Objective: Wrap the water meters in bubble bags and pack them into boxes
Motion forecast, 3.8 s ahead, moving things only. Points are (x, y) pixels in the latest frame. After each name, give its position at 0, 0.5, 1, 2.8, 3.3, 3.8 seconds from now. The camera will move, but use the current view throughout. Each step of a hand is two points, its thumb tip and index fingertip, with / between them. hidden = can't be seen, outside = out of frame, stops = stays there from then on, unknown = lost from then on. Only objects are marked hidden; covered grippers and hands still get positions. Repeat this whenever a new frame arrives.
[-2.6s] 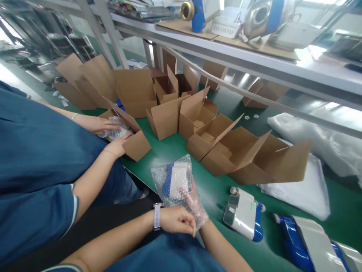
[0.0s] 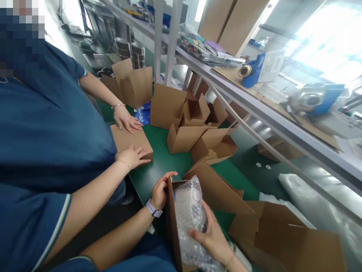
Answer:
blue and white water meter: (191, 219) (188, 218) (192, 213) (157, 184) (157, 184) hidden
clear bubble bag: (191, 223) (189, 222) (194, 217) (156, 183) (156, 183) hidden
small brown cardboard box: (182, 221) (185, 223) (185, 220) (149, 165) stops
small brown cardboard box: (280, 238) (280, 238) (280, 238) (280, 238) (285, 235) (267, 199)
left hand: (169, 183)/(175, 179) (173, 182)/(181, 177) (189, 240)/(181, 187) (222, 255)/(240, 233) outside/(294, 265) outside
right hand: (192, 229)/(200, 198) (180, 201)/(183, 196) (185, 190)/(181, 198) outside outside outside

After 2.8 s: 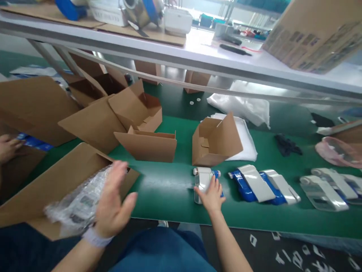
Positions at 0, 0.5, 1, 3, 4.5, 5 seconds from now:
blue and white water meter: (206, 184) (218, 195) (223, 190) (250, 196) (235, 188) (217, 184)
clear bubble bag: hidden (246, 140) (246, 137) (199, 173) (236, 174) (218, 183)
small brown cardboard box: (214, 141) (210, 136) (192, 123) stops
left hand: (155, 193)/(153, 168) (230, 160)/(223, 148) (237, 152)/(235, 152) (215, 185)/(216, 183) (261, 207)/(261, 199) (231, 197)/(235, 190)
right hand: (199, 188)/(216, 178) (230, 190)/(232, 178) (220, 199)/(219, 175) (265, 202)/(262, 192) (250, 197)/(236, 189) (222, 197)/(214, 189)

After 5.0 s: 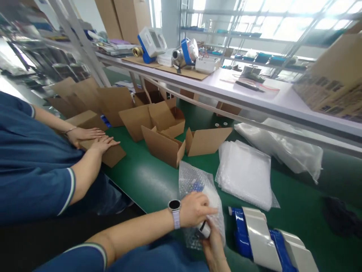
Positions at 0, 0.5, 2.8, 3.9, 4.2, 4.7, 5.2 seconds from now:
blue and white water meter: (204, 204) (186, 192) (119, 159) (151, 173) (139, 173) (136, 146) hidden
blue and white water meter: (256, 236) (256, 236) (256, 236) (256, 236) (256, 236) (252, 229) (247, 231)
clear bubble bag: (199, 198) (187, 196) (119, 164) (151, 174) (138, 174) (134, 146) hidden
small brown cardboard box: (165, 146) (165, 146) (125, 147) (135, 165) (133, 164) (134, 137) (130, 162)
left hand: (208, 220)/(215, 216) (195, 225)/(199, 230) (110, 155)/(116, 154) (118, 173)/(114, 161) (148, 198)/(156, 187) (151, 157)/(151, 152) (255, 198)/(255, 190)
right hand: (200, 217)/(199, 208) (187, 221)/(187, 212) (132, 162)/(120, 145) (160, 170)/(158, 159) (147, 160)/(147, 156) (228, 210)/(252, 207) (250, 247)/(256, 232)

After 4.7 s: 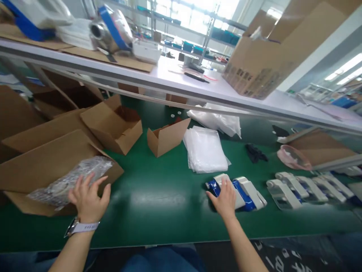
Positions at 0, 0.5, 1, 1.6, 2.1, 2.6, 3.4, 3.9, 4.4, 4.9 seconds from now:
blue and white water meter: (225, 192) (237, 190) (221, 198) (214, 204) (215, 205) (227, 216) (227, 195) (227, 185) (208, 183) (203, 192)
clear bubble bag: (206, 150) (206, 150) (207, 149) (168, 171) (170, 172) (187, 185) (219, 181) (208, 180) (194, 179) (204, 189)
small brown cardboard box: (65, 174) (78, 219) stops
left hand: (111, 183)/(109, 177) (220, 169)/(218, 162) (214, 160)/(211, 161) (174, 185)/(172, 181) (179, 182)/(180, 184) (208, 184)/(207, 192) (221, 204)/(229, 193) (225, 208)/(229, 200) (195, 202)/(200, 195) (200, 220)/(203, 214)
right hand: (208, 190)/(222, 178) (229, 206)/(229, 193) (222, 228)/(212, 198) (213, 226)/(209, 199) (220, 212)/(210, 199) (232, 226)/(217, 207) unknown

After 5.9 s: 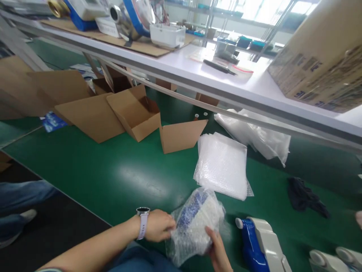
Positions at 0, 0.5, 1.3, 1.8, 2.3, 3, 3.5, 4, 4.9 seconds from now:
blue and white water meter: (198, 215) (196, 212) (193, 223) (205, 227) (134, 214) (152, 210) (106, 172) (100, 157) (100, 157)
blue and white water meter: (262, 246) (262, 246) (262, 246) (262, 246) (262, 246) (262, 246) (262, 246) (262, 246) (240, 251)
clear bubble bag: (195, 224) (191, 222) (187, 226) (213, 241) (128, 221) (151, 210) (106, 173) (98, 157) (98, 157)
small brown cardboard box: (181, 136) (178, 141) (169, 180) (158, 185) (160, 196) (154, 210) (112, 164) (95, 154) (95, 154)
left hand: (175, 225)/(178, 223) (162, 130)/(169, 131) (132, 178)/(137, 158) (127, 179)/(144, 161) (119, 187)/(135, 168) (125, 189)/(134, 186) (71, 158)/(74, 159) (138, 172)/(141, 157) (240, 237)/(233, 230)
right hand: (209, 224)/(207, 219) (208, 215)/(209, 203) (198, 236)/(202, 223) (203, 268)/(202, 225) (137, 243)/(136, 195) (160, 223)/(164, 202) (110, 176)/(112, 159) (219, 219)/(232, 206) outside/(262, 256)

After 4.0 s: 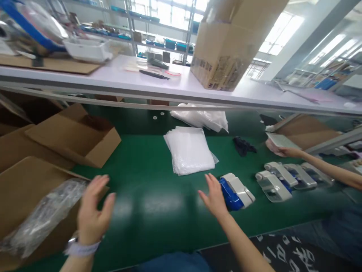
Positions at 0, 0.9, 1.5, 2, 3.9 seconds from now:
blue and white water meter: (236, 192) (227, 200) (228, 195) (209, 207) (185, 232)
clear bubble bag: (189, 150) (189, 150) (189, 150) (180, 143) (151, 200)
left hand: (115, 194)/(112, 178) (220, 193)/(215, 193) (194, 165)/(195, 154) (178, 161)/(177, 161) (175, 218)/(175, 212)
right hand: (202, 190)/(206, 176) (234, 211)/(233, 195) (235, 193)/(231, 188) (206, 212)/(202, 209) (192, 245)/(190, 219)

